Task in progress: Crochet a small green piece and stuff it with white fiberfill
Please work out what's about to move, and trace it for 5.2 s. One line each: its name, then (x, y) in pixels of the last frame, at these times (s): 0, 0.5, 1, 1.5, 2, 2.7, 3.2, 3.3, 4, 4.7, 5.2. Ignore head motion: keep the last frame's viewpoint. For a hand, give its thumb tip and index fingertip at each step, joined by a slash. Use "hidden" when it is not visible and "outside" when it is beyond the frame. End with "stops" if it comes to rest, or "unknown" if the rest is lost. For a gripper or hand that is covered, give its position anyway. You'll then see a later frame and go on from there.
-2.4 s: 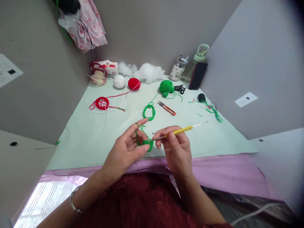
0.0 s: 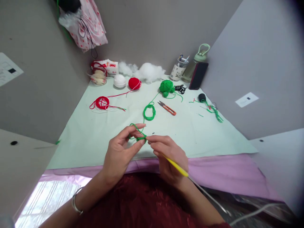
yellow-handled crochet hook: (176, 167) (177, 167) (159, 171) (177, 142) (180, 133) (178, 130) (180, 159) (176, 169) (182, 146) (184, 140) (182, 167)
small green crochet piece: (142, 139) (144, 141) (148, 141) (149, 145) (145, 141) (147, 145) (144, 143) (143, 143) (145, 143) (145, 145) (148, 142)
left hand: (146, 138)/(145, 127) (148, 138)/(141, 118) (150, 139)/(145, 121) (151, 140)/(151, 124) (148, 135)/(151, 125) (150, 143)/(151, 124) (147, 143)/(149, 125) (147, 142)/(148, 125) (148, 139)/(148, 124) (146, 140)/(148, 126) (150, 140)/(148, 126)
right hand: (156, 150)/(148, 148) (155, 149)/(149, 146) (151, 148)/(144, 143) (160, 139)/(155, 138) (166, 133)/(160, 134) (167, 132)/(161, 135) (157, 149)/(149, 148) (154, 152)/(147, 150) (163, 142)/(156, 140) (165, 139)/(157, 139) (159, 151)/(153, 147)

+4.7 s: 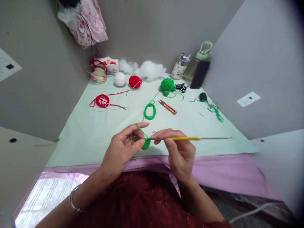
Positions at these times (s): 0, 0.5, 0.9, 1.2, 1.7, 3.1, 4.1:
yellow-handled crochet hook: (185, 139) (183, 166) (175, 127) (176, 127) (177, 126) (162, 172) (177, 131)
small green crochet piece: (145, 144) (148, 141) (149, 142) (149, 142) (149, 142) (150, 141) (142, 149)
left hand: (147, 138)/(148, 125) (150, 139)/(148, 124) (150, 138)/(150, 125) (150, 138)/(150, 125) (149, 138)/(151, 126) (153, 140)/(150, 122) (146, 144)/(157, 128)
right hand: (166, 137)/(157, 138) (160, 149)/(154, 145) (169, 125)/(163, 130) (170, 125)/(163, 130) (169, 125)/(163, 130) (151, 149)/(143, 148) (169, 130)/(164, 136)

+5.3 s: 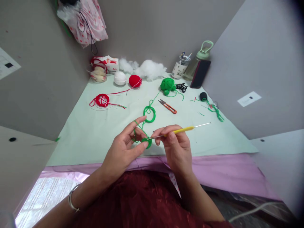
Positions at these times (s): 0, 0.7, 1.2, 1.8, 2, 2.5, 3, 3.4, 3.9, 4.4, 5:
yellow-handled crochet hook: (181, 130) (163, 172) (178, 140) (177, 136) (179, 133) (180, 131) (186, 154) (181, 162) (163, 168) (181, 138) (182, 133)
left hand: (149, 141)/(147, 117) (152, 137)/(148, 119) (153, 141)/(152, 122) (151, 138)/(153, 123) (149, 142)/(153, 127) (151, 147)/(153, 127) (148, 144)/(152, 125) (148, 141)/(150, 124) (149, 136)/(151, 124) (153, 139)/(152, 120) (152, 141)/(153, 121)
right hand: (169, 132)/(162, 135) (154, 146)/(146, 144) (161, 136)/(155, 136) (162, 135)/(156, 135) (163, 133)/(157, 134) (169, 133)/(162, 137) (161, 149)/(153, 149) (157, 149)/(150, 148) (153, 145)/(145, 143) (162, 136)/(157, 136) (167, 132)/(163, 133)

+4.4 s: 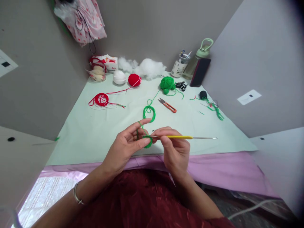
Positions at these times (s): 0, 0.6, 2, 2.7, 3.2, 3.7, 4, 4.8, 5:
yellow-handled crochet hook: (179, 137) (180, 131) (175, 136) (175, 128) (187, 134) (180, 161) (170, 175) (186, 139) (187, 140)
left hand: (152, 138)/(151, 119) (151, 140)/(151, 120) (154, 143)/(154, 125) (153, 148)/(155, 127) (148, 147)/(154, 129) (145, 142)/(155, 128) (146, 140)/(153, 126) (148, 142)/(151, 125) (145, 143)/(150, 126)
right hand: (161, 135)/(156, 135) (166, 130)/(161, 132) (161, 134)/(156, 136) (169, 128)/(163, 134) (170, 136)/(162, 137) (158, 149)/(150, 148) (153, 151)/(145, 149) (170, 137)/(165, 138) (168, 139)/(163, 140)

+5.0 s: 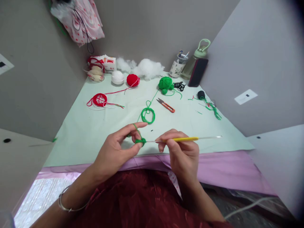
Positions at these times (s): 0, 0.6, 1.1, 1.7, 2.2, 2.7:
yellow-handled crochet hook: (184, 139) (169, 160) (173, 133) (189, 136) (243, 79) (161, 110)
small green crochet piece: (141, 142) (146, 145) (148, 144) (158, 159) (127, 118) (153, 98)
left hand: (144, 143)/(148, 126) (149, 136)/(153, 125) (152, 142)/(151, 127) (169, 158)/(163, 151) (130, 106)/(126, 110) (157, 81)/(154, 83)
right hand: (167, 139)/(161, 139) (154, 142)/(148, 138) (157, 133)/(151, 133) (174, 122)/(171, 119) (236, 72)/(219, 73) (160, 95)/(155, 89)

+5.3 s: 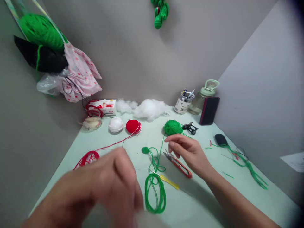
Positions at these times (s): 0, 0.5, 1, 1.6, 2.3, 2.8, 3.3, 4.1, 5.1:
small tuft of white fiberfill: (125, 106) (125, 106) (125, 106) (128, 107) (124, 113) (114, 113) (129, 136) (135, 142) (140, 147)
right hand: (170, 143)/(166, 144) (158, 131)/(153, 133) (135, 106)/(131, 103) (141, 97)/(136, 99) (133, 104)/(137, 110) (149, 87)/(145, 90) (141, 151)/(140, 127) (146, 149)/(151, 156) (150, 149)/(156, 158)

